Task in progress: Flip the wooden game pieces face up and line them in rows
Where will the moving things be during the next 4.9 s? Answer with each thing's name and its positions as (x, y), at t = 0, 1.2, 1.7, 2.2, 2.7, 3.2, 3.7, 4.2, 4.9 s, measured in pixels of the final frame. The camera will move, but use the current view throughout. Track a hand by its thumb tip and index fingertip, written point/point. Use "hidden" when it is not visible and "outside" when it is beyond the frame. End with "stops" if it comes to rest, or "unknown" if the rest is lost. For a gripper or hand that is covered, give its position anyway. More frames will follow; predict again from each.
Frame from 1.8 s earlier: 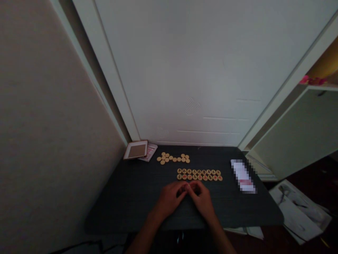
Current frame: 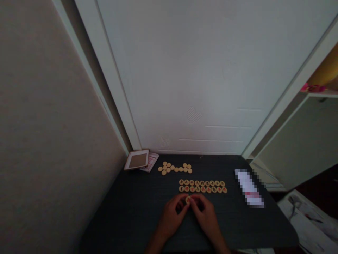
round wooden chess piece: (188, 200) (188, 199) (188, 198) (176, 179) (175, 181) stops
round wooden chess piece: (190, 171) (190, 171) (190, 171) (190, 171) (190, 171) (190, 171) (190, 171) (190, 171) (193, 189)
left hand: (189, 204)/(190, 197) (187, 199)/(188, 199) (188, 199)/(189, 197) (176, 179)/(177, 179) (175, 183)/(177, 179) (175, 185)/(177, 180) (176, 184)/(177, 179) (174, 180)/(175, 180) (174, 180)/(175, 180)
right hand: (191, 201)/(189, 200) (188, 204)/(187, 198) (190, 203)/(187, 197) (191, 202)/(189, 193) (190, 202)/(188, 197) (190, 202)/(187, 202) (193, 199)/(190, 197) (190, 173)/(192, 170) (195, 193)/(190, 186)

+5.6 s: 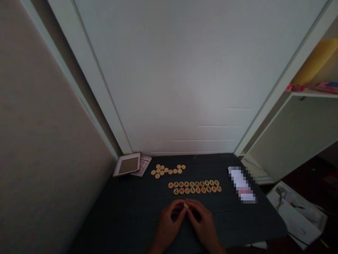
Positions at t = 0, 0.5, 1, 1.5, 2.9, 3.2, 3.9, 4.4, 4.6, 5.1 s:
right hand: (187, 211)/(184, 203) (188, 210)/(183, 205) (185, 213)/(183, 204) (188, 209)/(185, 198) (189, 206)/(187, 206) (189, 206)/(188, 208) (187, 211)/(185, 205) (184, 214)/(182, 209) (185, 211)/(183, 206) (187, 209)/(185, 206)

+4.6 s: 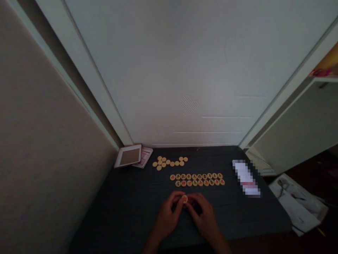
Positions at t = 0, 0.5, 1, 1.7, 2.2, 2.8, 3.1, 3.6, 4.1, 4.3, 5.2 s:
round wooden chess piece: (185, 200) (187, 199) (188, 199) (187, 200) (187, 198) (189, 200) (189, 201) (189, 199) (189, 203) (189, 202) (179, 190)
left hand: (185, 199)/(187, 197) (187, 204)/(188, 196) (188, 203)/(190, 196) (186, 199)/(187, 197) (187, 202)/(188, 194) (189, 205)/(190, 197) (190, 205)/(191, 198) (189, 204)/(191, 195) (190, 205)/(193, 198) (190, 204)/(192, 197) (180, 196)/(181, 188)
right hand: (187, 205)/(185, 199) (189, 202)/(187, 199) (192, 200)/(188, 199) (188, 205)/(185, 199) (188, 202)/(186, 196) (189, 201)/(189, 200) (191, 200)/(190, 201) stops

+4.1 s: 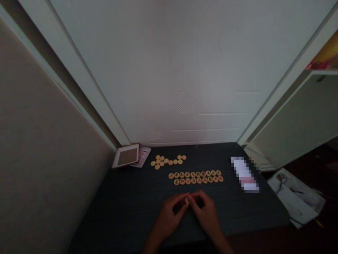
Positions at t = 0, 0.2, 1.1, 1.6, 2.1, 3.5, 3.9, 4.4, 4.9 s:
round wooden chess piece: (187, 200) (187, 199) (177, 188) (169, 187) (171, 183) stops
round wooden chess piece: (157, 167) (157, 167) (157, 167) (157, 167) (157, 167) (160, 185) (166, 190) (186, 199) (186, 198)
left hand: (189, 203)/(191, 195) (188, 201)/(190, 194) (178, 194)/(179, 185) (169, 191)/(169, 183) (170, 187)/(172, 184) (160, 192)/(162, 188) (167, 195)/(167, 190) (186, 201)/(188, 196) (187, 201)/(188, 194)

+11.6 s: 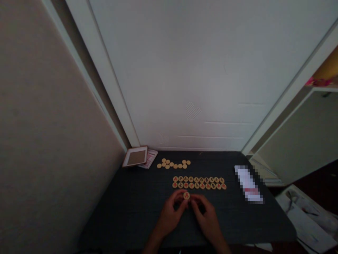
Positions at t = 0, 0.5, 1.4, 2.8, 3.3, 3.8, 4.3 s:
round wooden chess piece: (186, 195) (170, 179) stops
round wooden chess piece: (159, 166) (159, 166) (160, 168) (190, 202) stops
left hand: (187, 199)/(187, 192) (169, 181)/(171, 177) (158, 171)/(160, 168) (191, 206)/(192, 199) (189, 203)/(191, 199) stops

